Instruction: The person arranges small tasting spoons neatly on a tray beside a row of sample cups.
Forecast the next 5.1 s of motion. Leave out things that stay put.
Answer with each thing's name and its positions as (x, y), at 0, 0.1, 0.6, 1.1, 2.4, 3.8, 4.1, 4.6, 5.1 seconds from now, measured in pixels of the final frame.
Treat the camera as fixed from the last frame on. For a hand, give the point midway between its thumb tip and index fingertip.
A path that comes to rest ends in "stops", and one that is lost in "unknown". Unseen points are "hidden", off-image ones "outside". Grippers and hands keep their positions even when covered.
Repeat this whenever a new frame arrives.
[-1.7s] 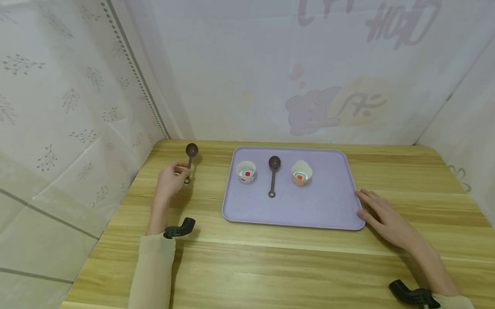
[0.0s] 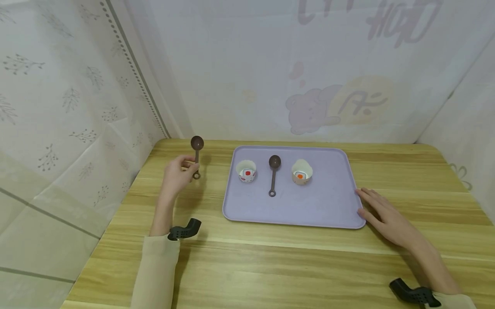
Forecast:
dark brown plastic spoon: (197, 156) (198, 156) (201, 155) (206, 154) (220, 153) (234, 151) (240, 151) (247, 151) (255, 150)
left hand: (190, 162) (191, 162) (194, 161) (200, 161) (214, 159) (228, 158) (234, 158) (241, 158) (249, 158)

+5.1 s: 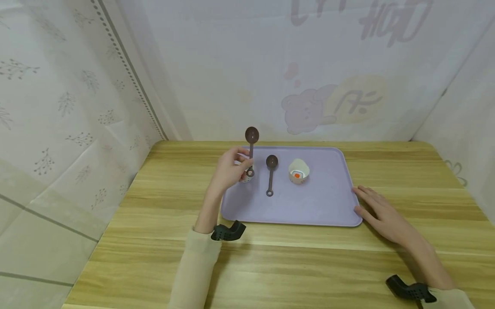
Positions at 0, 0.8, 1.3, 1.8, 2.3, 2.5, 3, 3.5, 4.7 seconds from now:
dark brown plastic spoon: (251, 150) (262, 151) (269, 152) (276, 154) (283, 155) (286, 156) (294, 157) (300, 159) (312, 165)
left hand: (246, 158) (257, 159) (264, 160) (271, 162) (278, 163) (281, 164) (289, 166) (295, 167) (308, 173)

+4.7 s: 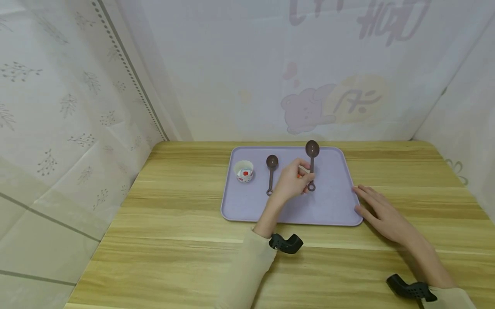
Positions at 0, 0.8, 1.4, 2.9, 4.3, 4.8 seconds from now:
dark brown plastic spoon: (312, 164) (319, 168) (322, 171) (326, 177) stops
left hand: (308, 172) (316, 176) (318, 180) (322, 185) stops

